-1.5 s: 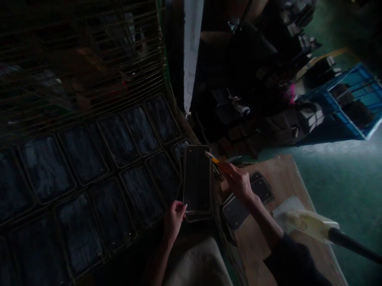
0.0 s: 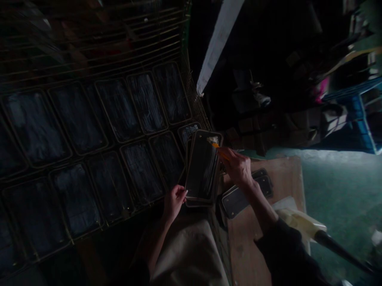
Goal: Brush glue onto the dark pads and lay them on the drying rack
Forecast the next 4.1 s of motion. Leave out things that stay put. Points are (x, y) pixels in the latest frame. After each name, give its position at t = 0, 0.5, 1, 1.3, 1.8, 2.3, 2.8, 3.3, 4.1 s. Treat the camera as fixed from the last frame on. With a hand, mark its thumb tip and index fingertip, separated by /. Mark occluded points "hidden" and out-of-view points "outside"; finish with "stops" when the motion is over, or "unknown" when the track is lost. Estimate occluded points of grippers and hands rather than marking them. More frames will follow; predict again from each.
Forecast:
orange-handled glue brush: (218, 149) (200, 198) (209, 141) (200, 162) (200, 170) (201, 198) (213, 195) (223, 163) (216, 147)
right hand: (220, 157)/(217, 153) (209, 203)/(204, 201) (212, 149)/(210, 145) (204, 173)/(199, 168) (204, 180)/(200, 176) (213, 201)/(209, 198) (220, 205)/(215, 202) (228, 178)/(223, 172) (219, 159)/(214, 154)

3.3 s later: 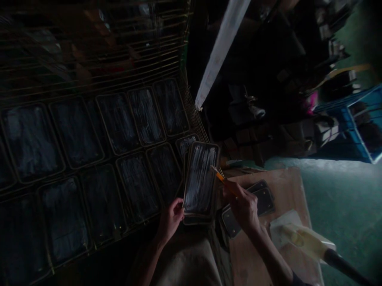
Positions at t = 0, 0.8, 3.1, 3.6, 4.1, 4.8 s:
orange-handled glue brush: (221, 177) (213, 161) hidden (216, 192) (214, 173) (210, 188)
dark rectangular pad with tan edging: (201, 179) (201, 179) (110, 120) stops
dark rectangular pad with tan edging: hidden hidden (184, 171) (184, 171) (196, 180) (197, 182)
left hand: (185, 208)/(184, 203) (185, 207)/(184, 201) (104, 147)/(101, 143) (131, 169)/(132, 166) (186, 214)/(181, 217) (188, 210)/(182, 216)
right hand: (227, 193)/(221, 187) (217, 173)/(212, 168) unknown

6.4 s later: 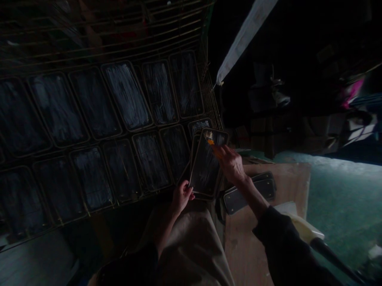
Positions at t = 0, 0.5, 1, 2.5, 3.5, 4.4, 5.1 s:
orange-handled glue brush: (212, 144) (201, 192) (211, 186) (220, 143) (225, 155) (224, 187) (217, 194)
dark rectangular pad with tan edging: (208, 163) (208, 161) (209, 161) (213, 161) (214, 160) (217, 162) (218, 161)
right hand: (215, 153)/(212, 147) (210, 200)/(204, 194) (218, 196)/(213, 190) (231, 145)/(228, 143) (233, 168)/(229, 162) (232, 198)/(228, 193) (225, 203)/(222, 198)

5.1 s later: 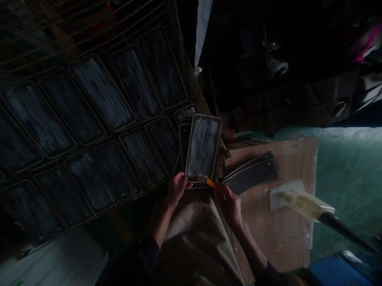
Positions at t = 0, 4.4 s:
orange-handled glue brush: (210, 183) (316, 227)
dark rectangular pad with tan edging: (203, 149) (132, 85)
right hand: (218, 191)/(215, 186) (317, 228)/(311, 222)

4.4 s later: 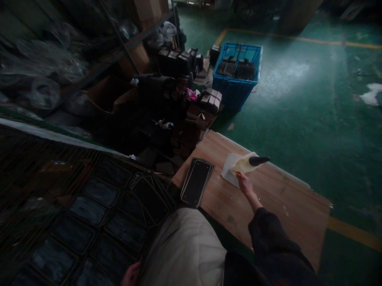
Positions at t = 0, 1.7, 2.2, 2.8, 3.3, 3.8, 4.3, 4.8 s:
orange-handled glue brush: (238, 174) (245, 181) (205, 181) (132, 195) (129, 187) (148, 212) (127, 192) (140, 216)
right hand: (236, 175)/(236, 173) (250, 177)/(247, 177) (212, 182)/(212, 183) (135, 198)/(136, 194) (130, 191)/(131, 189) (151, 214)/(151, 216) (129, 195)/(130, 193) (142, 217)/(142, 218)

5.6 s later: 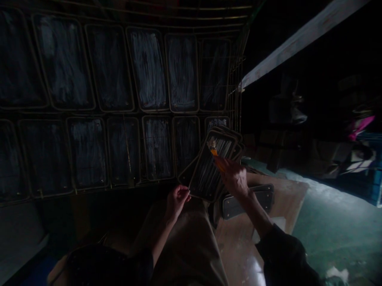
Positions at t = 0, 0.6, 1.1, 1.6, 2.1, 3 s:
orange-handled glue brush: (215, 155) (206, 198) (212, 203) (237, 163) (230, 159) (215, 191)
right hand: (217, 165)/(214, 158) (217, 207)/(210, 200) (220, 214)/(214, 207) (243, 178)/(239, 170) (234, 176)/(229, 169) (221, 207)/(214, 199)

